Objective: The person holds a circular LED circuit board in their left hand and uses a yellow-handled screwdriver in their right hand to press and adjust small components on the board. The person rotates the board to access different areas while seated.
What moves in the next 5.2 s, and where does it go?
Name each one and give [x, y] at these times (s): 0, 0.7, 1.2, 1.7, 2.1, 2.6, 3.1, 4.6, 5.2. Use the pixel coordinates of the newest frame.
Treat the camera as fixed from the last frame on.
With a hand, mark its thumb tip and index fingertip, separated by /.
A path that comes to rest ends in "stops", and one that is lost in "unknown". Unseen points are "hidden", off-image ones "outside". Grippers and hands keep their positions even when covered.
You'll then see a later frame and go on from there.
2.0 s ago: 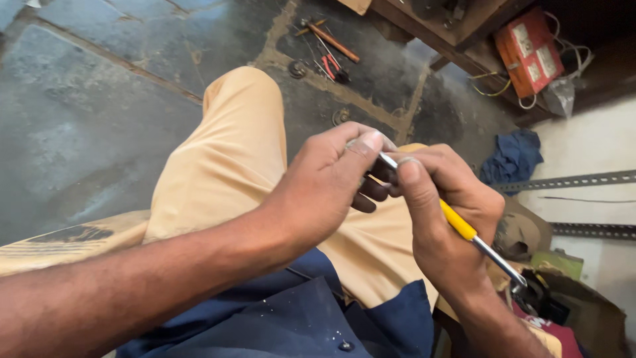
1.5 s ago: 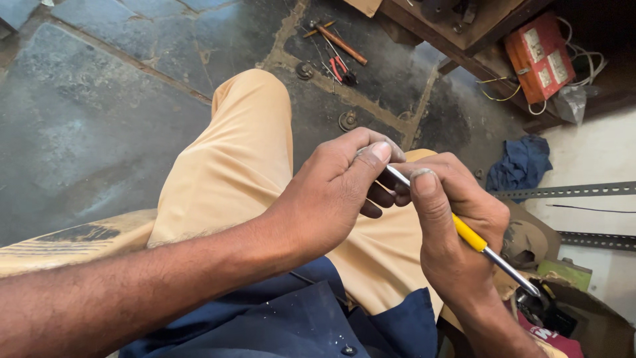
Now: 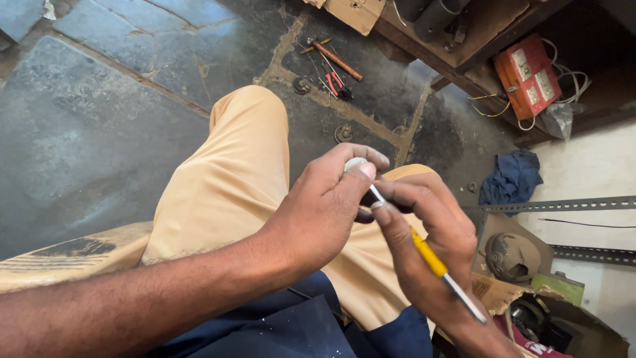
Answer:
round white LED circuit board: [356, 170] [353, 167] [349, 168] [351, 183] [359, 189] [358, 185] [361, 187] [352, 179] [352, 179]
yellow-handled screwdriver: [428, 255] [441, 247] [466, 240] [422, 263] [442, 257] [437, 259] [430, 269] [394, 297] [408, 287]
left hand: [365, 165]/[381, 169] [361, 181]/[382, 155] [359, 175]/[376, 153] [354, 144]/[371, 150] [367, 134]/[384, 162] [369, 147]/[385, 158] [363, 144]/[398, 161] [354, 140]/[382, 143] [352, 140]/[379, 142]
right hand: [380, 209]/[380, 187] [389, 199]/[388, 182] [430, 179]/[430, 158] [373, 217]/[378, 191] [376, 207]/[379, 196] [383, 199]/[386, 186] [383, 206]/[387, 187] [362, 230]/[365, 201] [372, 222]/[376, 195]

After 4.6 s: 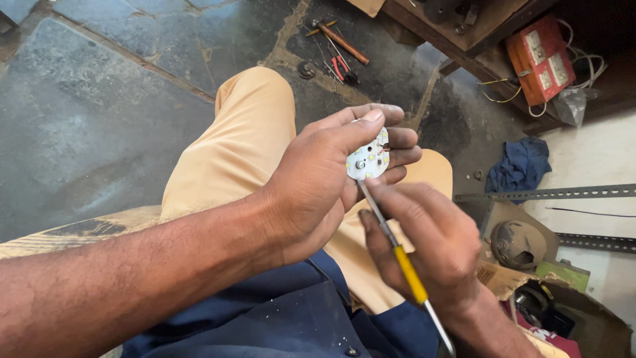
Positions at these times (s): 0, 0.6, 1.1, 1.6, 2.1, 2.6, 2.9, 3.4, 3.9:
round white LED circuit board: [368, 154] [368, 155] [369, 155] [373, 146] [370, 146] [370, 146] [373, 147] [375, 150] [386, 158]
yellow-handled screwdriver: [410, 274] [425, 264] [417, 268] [427, 258] [406, 273] [438, 257] [460, 241] [463, 236] [423, 263]
left hand: [372, 112]/[400, 117] [370, 112]/[397, 116] [373, 113]/[398, 118] [384, 142]/[401, 113] [383, 159]/[400, 111] [384, 162]/[394, 115] [396, 155]/[408, 126] [380, 165]/[406, 125] [392, 136]/[415, 145]
right hand: [377, 208]/[382, 177] [387, 199]/[393, 170] [380, 200]/[385, 170] [391, 191]/[399, 160] [371, 212]/[374, 179] [393, 192]/[401, 164] [410, 177]/[416, 161] [409, 175]/[416, 157] [378, 204]/[389, 182]

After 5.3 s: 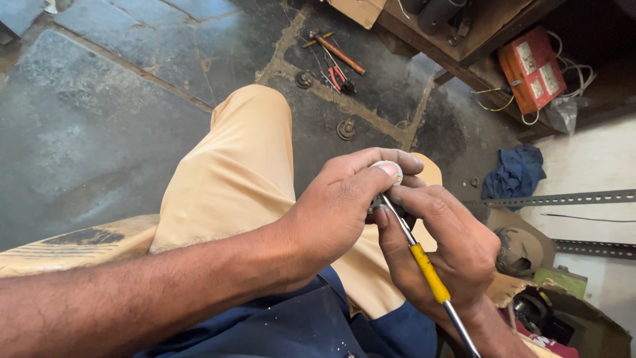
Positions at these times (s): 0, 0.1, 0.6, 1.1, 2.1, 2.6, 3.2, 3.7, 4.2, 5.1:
round white LED circuit board: [385, 183] [386, 181] [382, 188] [367, 174] [367, 179] [369, 178] [374, 178] [380, 181] [386, 171] [406, 177]
yellow-handled screwdriver: [429, 273] [436, 269] [437, 271] [453, 255] [485, 223] [456, 232] [443, 239] [439, 238] [438, 235] [479, 214]
left hand: [388, 168]/[417, 171] [390, 167]/[420, 170] [391, 169]/[416, 176] [374, 157]/[397, 146] [376, 171]/[383, 155] [374, 198]/[390, 156] [389, 173]/[398, 174] [386, 192]/[399, 164] [392, 176]/[412, 172] [400, 198]/[404, 175]
right hand: [384, 207]/[396, 187] [388, 206]/[399, 185] [396, 207]/[405, 185] [480, 64]/[486, 44] [448, 167]/[446, 145] [420, 176]/[418, 155] [397, 189]/[412, 159] [395, 189]/[409, 158] [393, 186]/[407, 155] [415, 184]/[428, 146]

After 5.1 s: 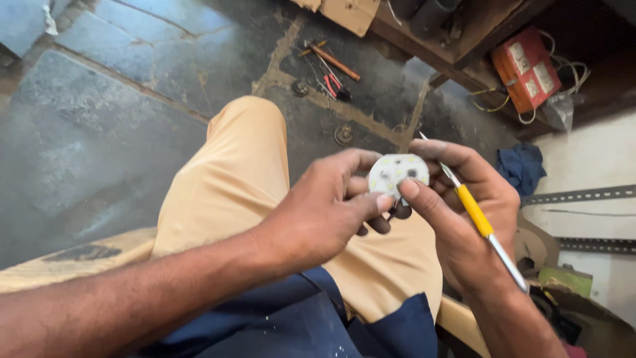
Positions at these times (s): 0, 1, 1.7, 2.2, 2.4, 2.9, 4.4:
round white LED circuit board: [399, 176] [381, 175] [390, 171] [385, 175] [395, 180] [385, 198] [379, 205]
yellow-handled screwdriver: [474, 211] [465, 205] [468, 206] [467, 203] [474, 202] [460, 201] [454, 201]
left hand: [392, 198]/[396, 174] [392, 189]/[386, 184] [394, 187]/[399, 179] [386, 182]/[406, 160] [394, 189]/[413, 173] [395, 205]/[403, 189] [385, 152]/[409, 181]
right hand: [407, 182]/[419, 143] [427, 168]/[406, 146] [405, 186]/[406, 146] [411, 184]/[407, 149] [424, 171]/[412, 150] [406, 179]/[399, 174] [401, 181]/[396, 177]

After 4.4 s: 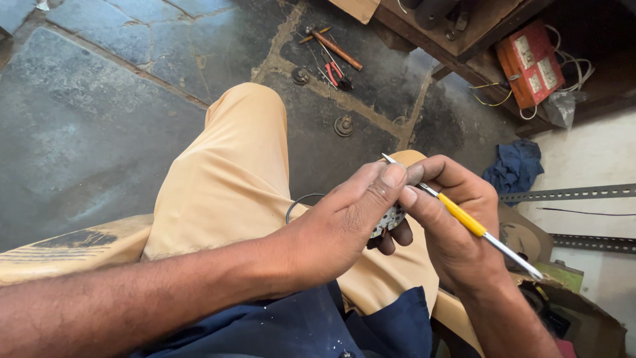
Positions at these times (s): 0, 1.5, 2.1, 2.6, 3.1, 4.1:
round white LED circuit board: [386, 216] [359, 179] [358, 165] [362, 163] [366, 162] [361, 171]
yellow-handled screwdriver: [461, 215] [451, 229] [454, 236] [474, 221] [478, 218] [476, 211]
left hand: [395, 165]/[416, 193] [380, 177]/[388, 165] [376, 161]/[388, 144] [382, 166]/[394, 135] [386, 170]/[399, 134] [386, 179]/[392, 155]
right hand: [408, 193]/[403, 188] [402, 192]/[409, 167] [401, 199]/[400, 176] [420, 193]/[406, 180] [435, 186]/[412, 183] [427, 188]/[411, 176]

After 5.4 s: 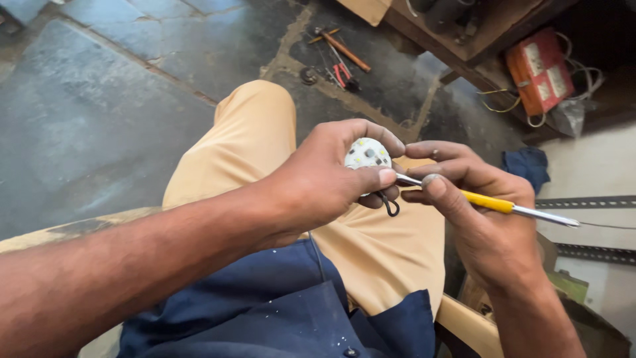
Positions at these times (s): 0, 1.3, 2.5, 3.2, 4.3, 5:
round white LED circuit board: [368, 164] [400, 169] [411, 166] [397, 164] [391, 185] [383, 184]
yellow-handled screwdriver: [484, 201] [457, 191] [463, 199] [453, 215] [463, 225] [434, 231]
left hand: [397, 174]/[402, 156] [403, 178]/[422, 161] [401, 148]/[398, 169] [383, 170]/[378, 173] [419, 185]/[396, 184] [403, 140]/[379, 165]
right hand: [425, 185]/[412, 176] [411, 180]/[410, 139] [426, 170]/[403, 156] [410, 177]/[400, 166] [429, 180]/[404, 190] [388, 196]/[390, 191]

